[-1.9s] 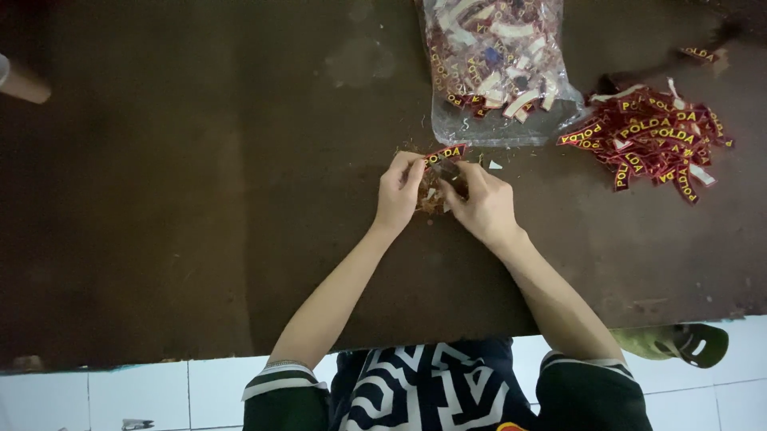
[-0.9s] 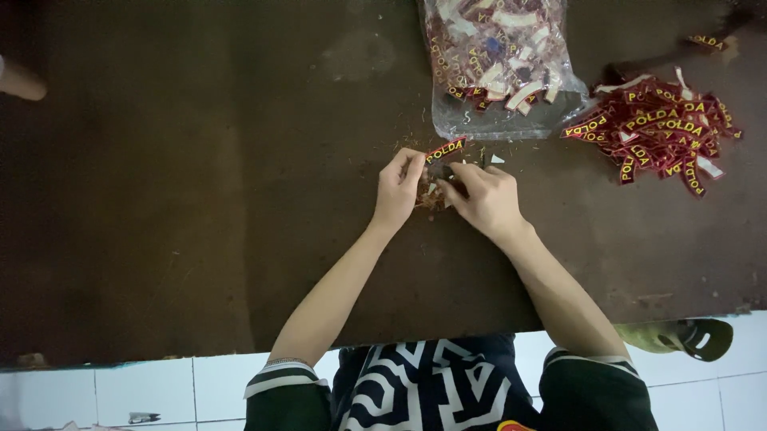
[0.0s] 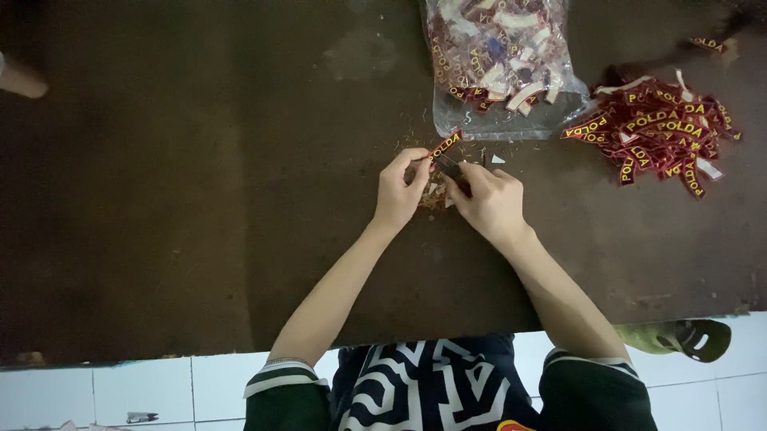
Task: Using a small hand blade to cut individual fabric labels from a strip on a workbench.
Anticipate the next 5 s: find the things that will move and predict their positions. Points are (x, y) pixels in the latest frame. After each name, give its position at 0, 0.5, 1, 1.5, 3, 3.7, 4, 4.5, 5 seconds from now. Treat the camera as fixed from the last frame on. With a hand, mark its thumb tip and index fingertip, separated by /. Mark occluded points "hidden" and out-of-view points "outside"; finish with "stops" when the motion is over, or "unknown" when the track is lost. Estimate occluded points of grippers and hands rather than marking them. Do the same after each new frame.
small metal thread snips: (452, 170) (454, 170) (452, 170) (450, 171) (470, 164) (454, 175) stops

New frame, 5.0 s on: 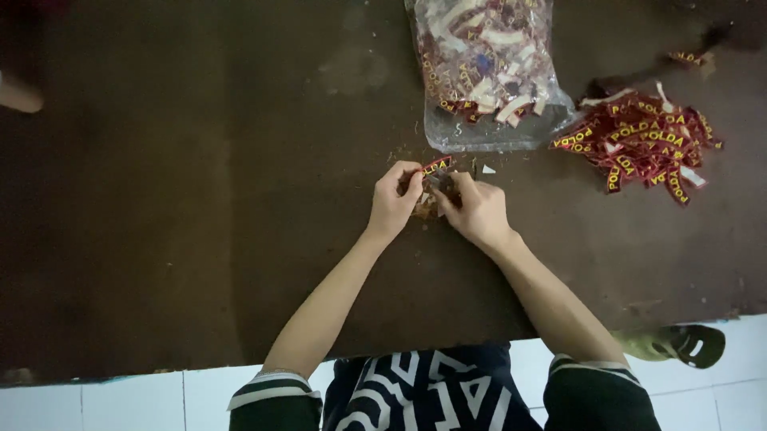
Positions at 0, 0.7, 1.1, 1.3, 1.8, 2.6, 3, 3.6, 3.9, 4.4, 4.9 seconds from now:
small metal thread snips: (445, 186) (444, 185) (445, 188) (446, 188) (444, 187) (442, 191) (448, 184) (468, 186) (456, 187) (464, 191) (480, 169)
left hand: (419, 173)/(426, 176) (416, 174)/(424, 174) (418, 175)/(426, 176) (415, 173)/(425, 176) (418, 175)/(427, 177) (416, 175)/(425, 174) (415, 175)/(426, 171) (421, 175)/(435, 167) (433, 183)/(442, 172) (414, 167)/(416, 168) (427, 176)/(433, 174)
right hand: (436, 194)/(452, 183) (442, 194)/(450, 183) (441, 196)/(450, 186) (441, 195)/(451, 185) (441, 194)/(448, 186) (438, 194)/(443, 186) (443, 192)/(453, 180) (446, 187)/(470, 166) (444, 182)/(450, 176) (429, 217)/(426, 209) (451, 175)/(454, 166)

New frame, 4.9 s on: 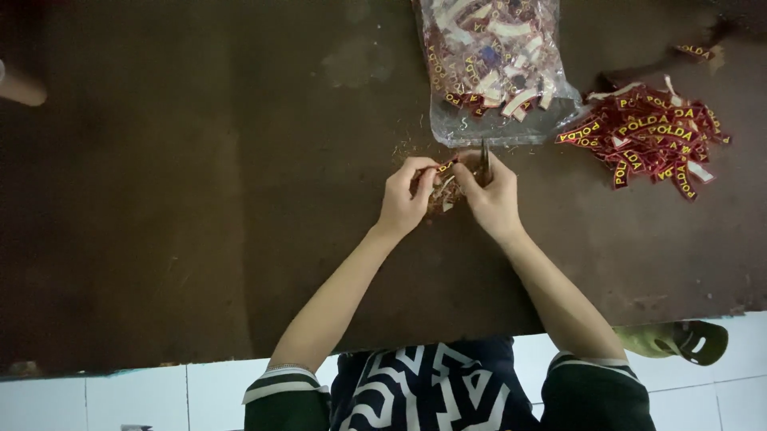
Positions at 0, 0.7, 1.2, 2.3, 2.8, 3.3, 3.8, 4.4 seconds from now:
small metal thread snips: (485, 163) (465, 178) (459, 179) (461, 178) (455, 177) stops
right hand: (457, 168)/(459, 159) (451, 181)/(464, 165) (451, 182)/(458, 169) (456, 182)/(462, 170) (454, 184)/(462, 171) (446, 186)/(456, 175) stops

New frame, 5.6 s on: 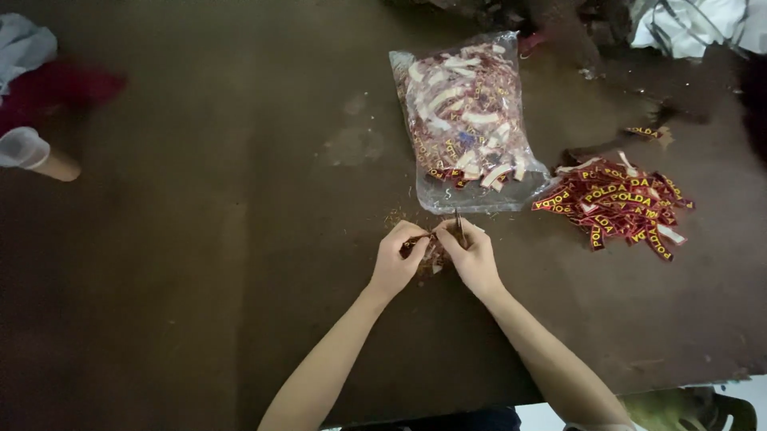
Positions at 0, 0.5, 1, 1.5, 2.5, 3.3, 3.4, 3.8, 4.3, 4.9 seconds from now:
small metal thread snips: (459, 227) (453, 234) (461, 234) (454, 238) (446, 230) (438, 236) stops
red POLDA fabric label: (427, 237) (429, 222) (433, 225) (427, 224) (419, 219) (417, 219) stops
left hand: (425, 237)/(429, 237) (419, 225)/(429, 226) (424, 227)/(431, 223) (424, 227)/(424, 223) (422, 228)/(423, 232) (414, 226)/(420, 240) (413, 224)/(419, 239) (407, 223)/(419, 228) stops
right hand: (440, 230)/(434, 230) (433, 236)/(440, 223) (443, 230)/(442, 234) (429, 247)/(440, 232) (438, 239)/(454, 224) (440, 244)/(444, 234) (438, 246)/(445, 233) (440, 245)/(453, 230) (440, 245)/(447, 235) (444, 246)/(447, 238)

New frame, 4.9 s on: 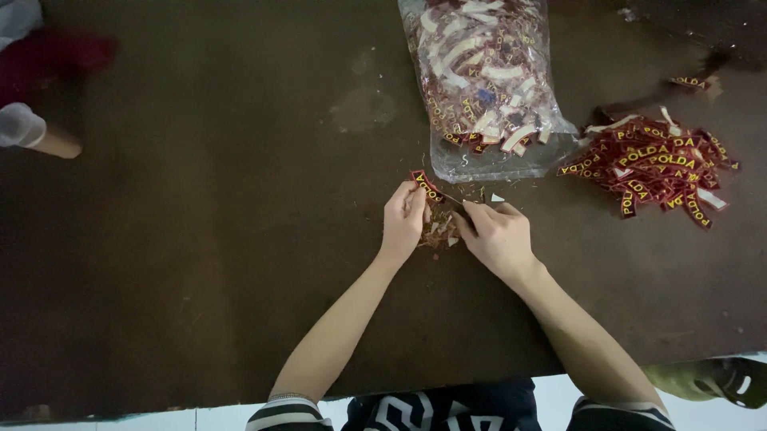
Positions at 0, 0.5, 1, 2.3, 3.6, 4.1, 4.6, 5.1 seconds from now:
small metal thread snips: (458, 207) (457, 208) (466, 203) hidden (476, 195) (466, 211) stops
red POLDA fabric label: (427, 186) (426, 186) (441, 205) hidden hidden hidden hidden hidden
red POLDA fabric label: hidden hidden hidden hidden (459, 194) (454, 199) (442, 185) (452, 189)
left hand: (421, 191)/(432, 193) (419, 190)/(430, 194) (442, 205)/(450, 214) (425, 200)/(436, 194) (445, 208)/(444, 205) (440, 199)/(441, 201) (428, 193)/(432, 195) (431, 196)/(436, 195)
right hand: (461, 216)/(464, 207) (461, 216)/(464, 207) (450, 203)/(448, 190) (439, 128)/(453, 112) (459, 203)/(459, 208) (445, 212)/(443, 215) (461, 212)/(472, 195) (461, 211)/(472, 197)

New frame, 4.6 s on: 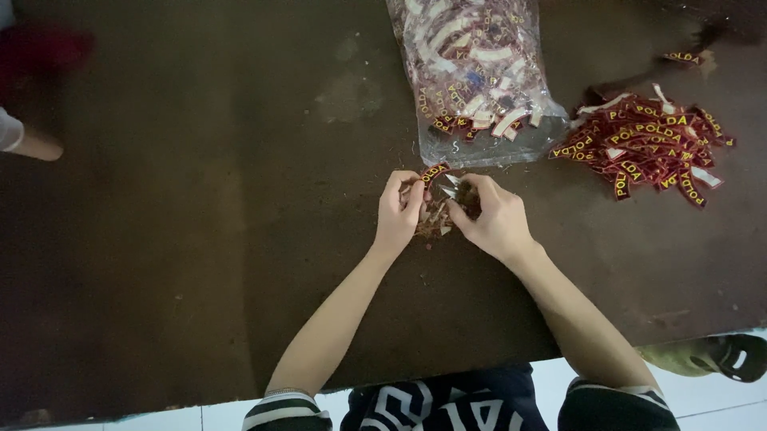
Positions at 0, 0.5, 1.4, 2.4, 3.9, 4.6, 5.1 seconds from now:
small metal thread snips: (460, 192) (459, 194) (451, 199) (475, 194) (451, 197) (457, 187) (450, 193)
red POLDA fabric label: (433, 174) (443, 177) (448, 179) (443, 183) (439, 177) (434, 183) (435, 183)
right hand: (453, 201)/(464, 182) (453, 199)/(464, 185) (442, 208)/(451, 190) (455, 197)/(471, 178) (444, 204)/(448, 193) (451, 199)/(459, 189) (445, 200)/(455, 184)

